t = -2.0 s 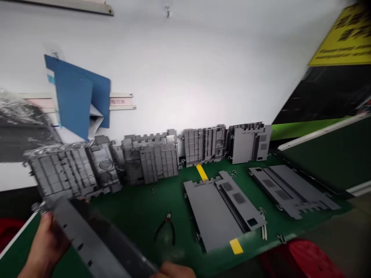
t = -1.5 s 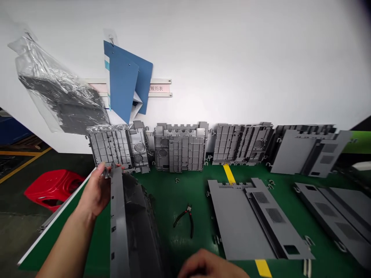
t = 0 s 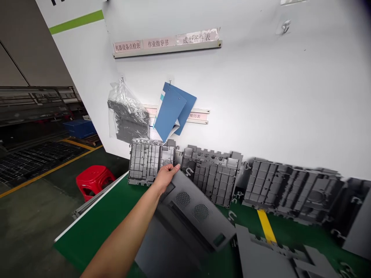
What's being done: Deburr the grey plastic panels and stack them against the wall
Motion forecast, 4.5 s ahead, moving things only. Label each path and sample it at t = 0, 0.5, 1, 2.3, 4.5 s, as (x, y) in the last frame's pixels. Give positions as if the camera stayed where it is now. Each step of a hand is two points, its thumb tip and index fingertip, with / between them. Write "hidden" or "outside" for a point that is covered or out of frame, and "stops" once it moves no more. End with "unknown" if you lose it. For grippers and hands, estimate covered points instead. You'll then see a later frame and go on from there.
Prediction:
grey plastic panel with round vents: (183, 228) (173, 243) (170, 260) (168, 251) (168, 251)
left hand: (182, 165)/(171, 174) (185, 182)/(182, 185) (190, 212)/(185, 209) (178, 269)/(177, 250) (172, 262)/(172, 248)

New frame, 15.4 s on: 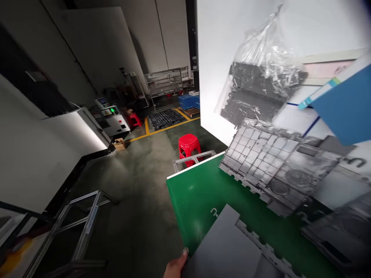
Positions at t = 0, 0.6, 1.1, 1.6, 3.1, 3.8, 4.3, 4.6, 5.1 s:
grey plastic panel with round vents: hidden (237, 248) (214, 254) (242, 271) (243, 260) stops

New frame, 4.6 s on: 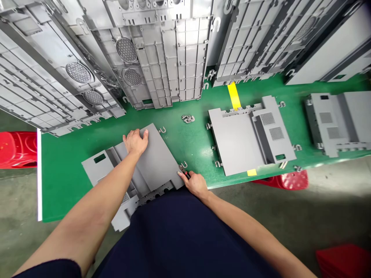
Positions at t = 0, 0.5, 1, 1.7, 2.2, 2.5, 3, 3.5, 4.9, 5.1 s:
red and black cutting pliers: (186, 174) (186, 174) (187, 175) (187, 176) (187, 173) (190, 174) (193, 162) (194, 166) (189, 177) (190, 175)
right hand: (180, 173)/(188, 178) (180, 173)/(187, 179) (181, 175)/(188, 184) (187, 183)/(187, 185) (193, 182)/(192, 176) (194, 182)/(193, 182) (202, 169)/(200, 167) (201, 172)/(199, 172) (182, 178)/(190, 183) (184, 177)/(191, 182)

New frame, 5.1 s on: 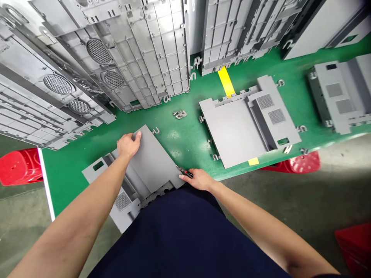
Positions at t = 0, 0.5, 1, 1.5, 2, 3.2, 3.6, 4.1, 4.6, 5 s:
red and black cutting pliers: (187, 173) (186, 173) (186, 173) (174, 154) (160, 142) (160, 142) (158, 140) (156, 143) (159, 148) (160, 147)
left hand: (140, 133)/(134, 136) (140, 133)/(135, 136) (140, 133)/(135, 136) (138, 134)/(135, 137) (138, 134)/(136, 137) (138, 134)/(135, 137) (134, 131)/(133, 136) (130, 133)/(130, 137) (129, 136)/(129, 139) (131, 137)/(130, 139)
right hand: (180, 176)/(189, 180) (180, 178)/(189, 180) (180, 174)/(191, 180) (177, 162)/(177, 159) (161, 150)/(164, 149) (153, 141)/(163, 147) (153, 140)/(163, 150) (152, 145)/(163, 146) (151, 150)/(162, 151) (152, 148)/(165, 152)

